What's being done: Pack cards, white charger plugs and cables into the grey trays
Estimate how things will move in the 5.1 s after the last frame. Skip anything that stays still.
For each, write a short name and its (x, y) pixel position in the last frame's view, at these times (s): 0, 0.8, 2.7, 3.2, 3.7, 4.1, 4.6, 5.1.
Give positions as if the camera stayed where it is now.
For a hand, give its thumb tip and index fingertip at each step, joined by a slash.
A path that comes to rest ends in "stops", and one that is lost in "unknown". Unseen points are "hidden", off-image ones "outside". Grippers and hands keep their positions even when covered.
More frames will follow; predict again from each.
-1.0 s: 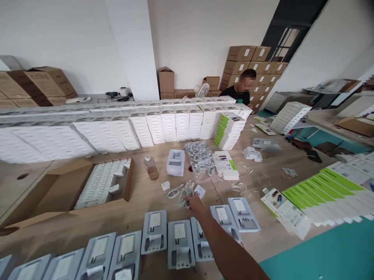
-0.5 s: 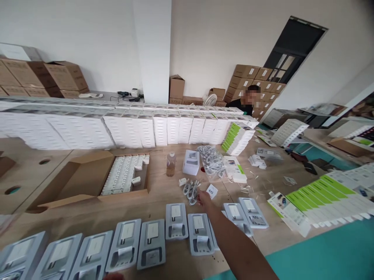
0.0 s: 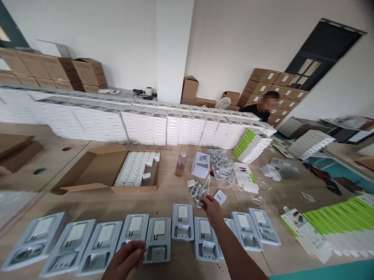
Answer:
coiled white cable: (201, 196) (174, 214) (170, 211) (168, 214) (167, 213) (168, 210) (160, 224) (131, 269)
left hand: (144, 245)/(146, 244) (169, 225)/(169, 230) unknown
right hand: (200, 194)/(201, 196) (186, 214)/(185, 219) (174, 217)/(177, 216) (172, 223)/(174, 220) (176, 212)/(175, 215) (173, 208)/(173, 214) (166, 219)/(169, 215) (132, 259)/(134, 265)

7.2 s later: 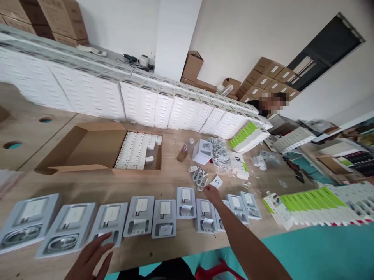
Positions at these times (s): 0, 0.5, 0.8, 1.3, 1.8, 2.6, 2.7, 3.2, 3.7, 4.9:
coiled white cable: (202, 184) (204, 195) (207, 206) (195, 211) (183, 205) (189, 200) (188, 200) (181, 213) (182, 207) (182, 221)
left hand: (111, 255)/(115, 244) (189, 226)/(187, 223) (203, 205)/(206, 209) (187, 206)/(182, 223) (178, 201)/(177, 209) (184, 200)/(184, 207) (183, 200)/(184, 206) (184, 216)/(179, 207) (179, 212)/(179, 208) (179, 216)/(179, 220)

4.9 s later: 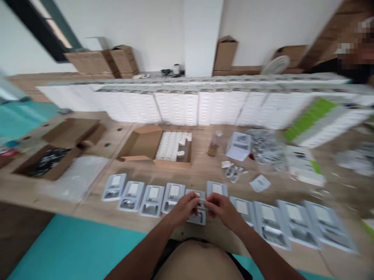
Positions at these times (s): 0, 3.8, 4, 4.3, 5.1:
coiled white cable: (202, 203) (150, 207) stops
coiled white cable: (236, 175) (260, 177) (272, 180) (291, 187) (249, 198)
coiled white cable: (230, 172) (243, 174) (245, 175) (239, 170) (234, 172)
left hand: (200, 200)/(201, 204) (259, 177)/(251, 181) (266, 178)/(255, 181) (255, 173)/(248, 175) (245, 195)/(239, 206)
right hand: (206, 203)/(208, 206) (265, 177)/(257, 176) (275, 178)/(267, 178) (295, 186)/(287, 186) (256, 197)/(255, 191)

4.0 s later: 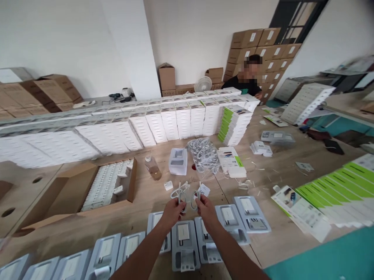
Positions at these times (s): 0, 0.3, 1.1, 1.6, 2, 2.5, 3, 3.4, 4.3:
coiled white cable: (196, 199) (212, 200) (162, 239) (105, 266) (100, 261) (107, 258) (115, 258) (112, 255) outside
left hand: (188, 200)/(185, 205) (185, 194)/(181, 198) (155, 239)/(152, 256) (97, 262)/(107, 268) (84, 262)/(95, 267) (93, 268)/(107, 259) (104, 262)/(108, 270) (104, 258)/(113, 260) outside
right hand: (194, 198)/(193, 197) (212, 200)/(211, 199) (173, 232)/(174, 223) (107, 255)/(110, 259) (100, 259)/(105, 251) (110, 251)/(109, 252) (122, 252)/(124, 256) (109, 249)/(115, 251) outside

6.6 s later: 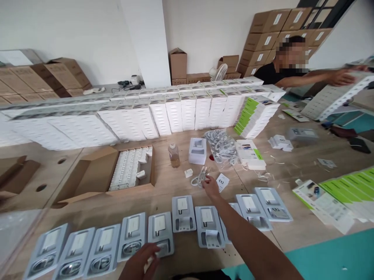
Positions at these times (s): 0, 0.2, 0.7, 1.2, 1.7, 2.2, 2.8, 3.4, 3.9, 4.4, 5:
coiled white cable: (202, 178) (192, 191) (162, 231) (155, 231) (149, 235) (147, 229) (151, 233) (149, 239) (149, 244) (157, 253) (165, 250)
right hand: (202, 181)/(203, 177) (190, 194)/(192, 193) (171, 225)/(169, 218) (155, 228)/(157, 234) (151, 227)/(152, 235) (156, 226)/(151, 219) (160, 232)/(162, 236) (151, 233)/(154, 239) (152, 243)/(151, 237) (167, 247)/(169, 248) (172, 248)/(173, 248)

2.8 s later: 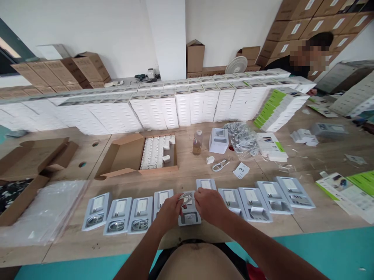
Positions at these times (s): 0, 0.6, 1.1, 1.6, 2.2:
coiled white cable: (187, 199) (186, 202) (186, 207) (189, 218) (192, 218)
left hand: (183, 200)/(187, 201) (186, 203)/(191, 207) (185, 208)/(190, 203) (179, 226)/(182, 221) (187, 226)/(190, 222)
right hand: (196, 198)/(197, 201) (190, 197)/(191, 202) (190, 205)/(188, 201) (199, 213)/(199, 214) (201, 216)/(201, 217)

